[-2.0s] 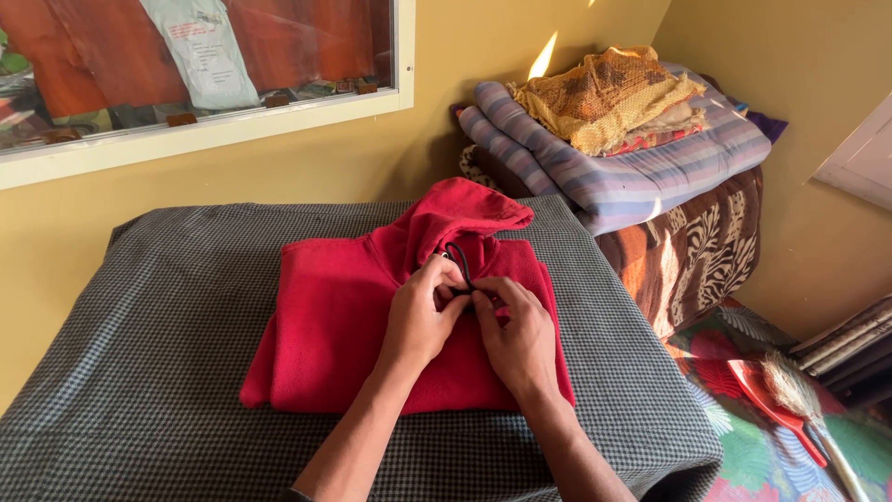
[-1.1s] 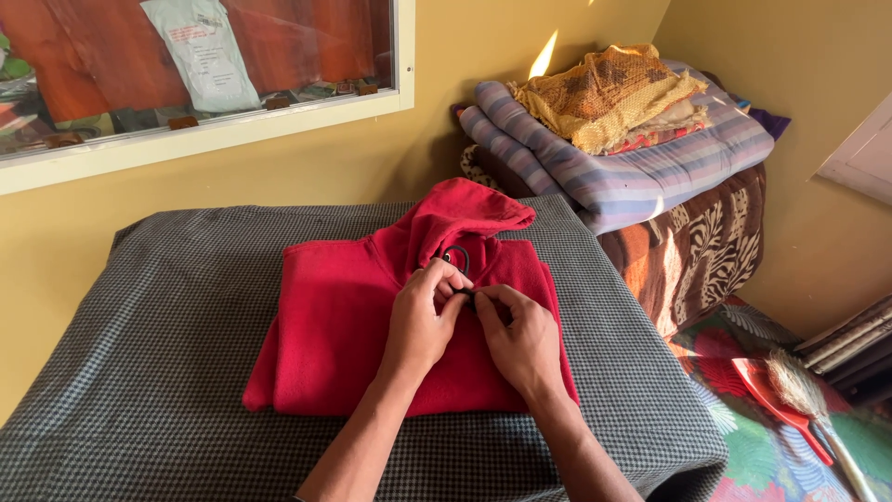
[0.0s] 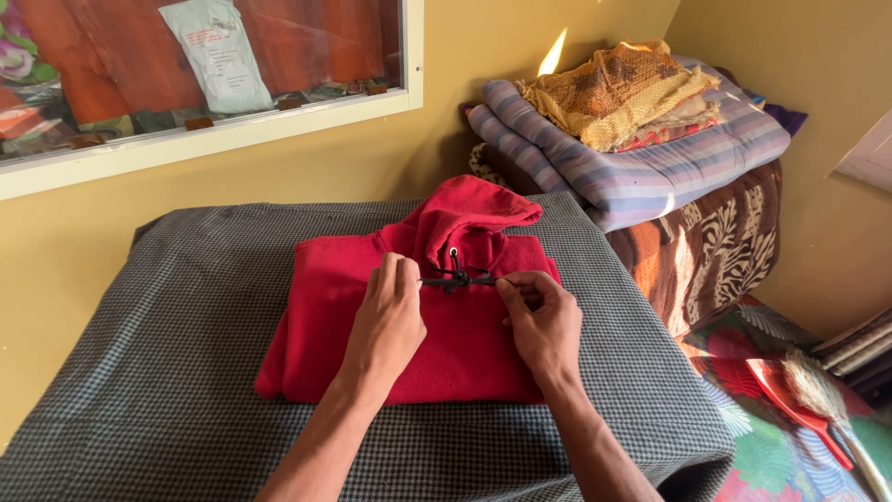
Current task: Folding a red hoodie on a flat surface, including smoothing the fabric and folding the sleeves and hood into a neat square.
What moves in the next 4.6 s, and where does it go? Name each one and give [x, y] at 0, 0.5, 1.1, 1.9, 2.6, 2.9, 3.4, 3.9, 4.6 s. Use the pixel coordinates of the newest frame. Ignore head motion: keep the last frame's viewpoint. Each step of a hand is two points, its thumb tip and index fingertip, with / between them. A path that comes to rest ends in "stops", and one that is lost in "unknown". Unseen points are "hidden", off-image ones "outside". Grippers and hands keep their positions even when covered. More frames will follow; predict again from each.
red hoodie: [421, 307] [419, 309] [433, 307] [404, 305] [400, 303] [399, 300] [398, 302] [400, 304] [403, 293]
left hand: [412, 292]/[416, 287] [391, 296]/[387, 284] [366, 317]/[328, 320] [375, 288]/[322, 228] [432, 212]/[415, 187] [409, 193]/[401, 186] [334, 274]/[314, 241] [407, 248]/[386, 211] [400, 157]/[401, 152]
right hand: [501, 285]/[504, 283] [492, 304]/[503, 287] [521, 297]/[532, 308] [464, 279]/[492, 226] [424, 285]/[456, 248] [428, 284]/[454, 251] [431, 285]/[442, 255] [433, 283]/[443, 255] [445, 274]/[437, 238]

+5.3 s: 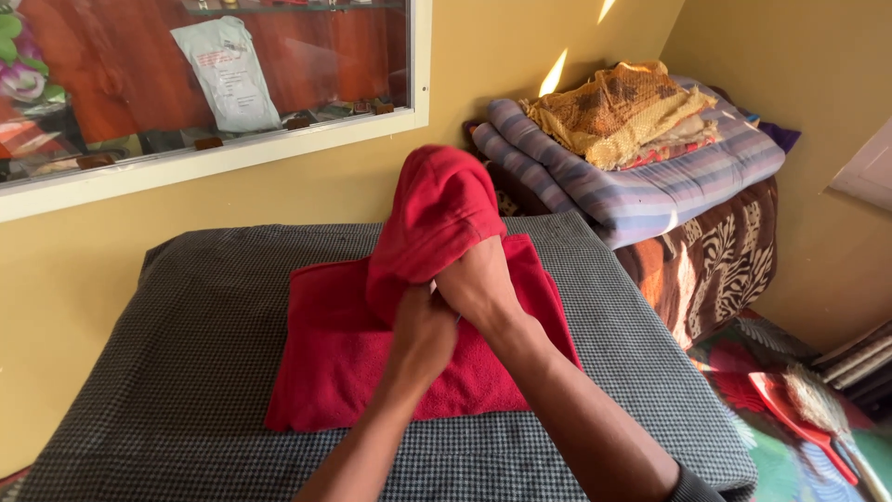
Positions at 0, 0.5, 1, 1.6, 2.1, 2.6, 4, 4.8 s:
red hoodie: [418, 314] [425, 317] [428, 328] [423, 326] [425, 329] [413, 336] stops
left hand: [436, 283]/[458, 305] [452, 317]/[445, 326] [441, 376]/[429, 352] [307, 272]/[302, 273] [430, 321]/[401, 257] [346, 311]/[302, 289] [291, 319]/[284, 301] [331, 303]/[297, 321]
right hand: [431, 272]/[429, 242] [438, 295]/[450, 276] [499, 350]/[488, 320] [537, 270]/[538, 259] [428, 299]/[422, 261] [445, 291]/[477, 256] [460, 347]/[451, 311] [460, 340]/[452, 304]

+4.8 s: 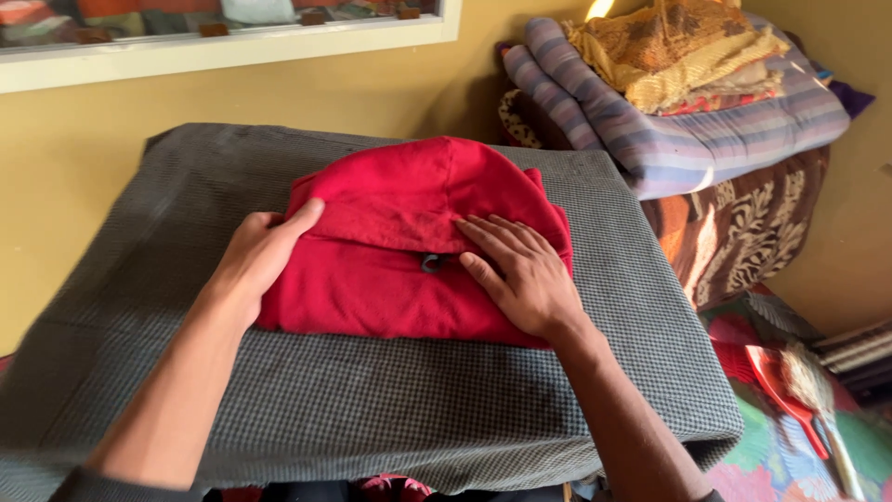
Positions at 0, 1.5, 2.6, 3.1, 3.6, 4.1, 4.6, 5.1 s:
red hoodie: [418, 247] [452, 269] [448, 267] [448, 268] [458, 267] [442, 266] [443, 267] [192, 254]
left hand: [332, 202]/[298, 221] [436, 214]/[411, 183] [432, 272]/[404, 214] [357, 254]/[302, 253] [377, 242]/[369, 229] [354, 236]/[335, 239] [361, 246]/[334, 244] [31, 284]/[43, 235]
right hand: [463, 258]/[460, 222] [472, 278]/[464, 258] [526, 238]/[563, 213] [560, 262]/[564, 289] [585, 273]/[571, 254] [546, 233]/[540, 232] [541, 239]/[533, 245] [343, 212]/[337, 198]

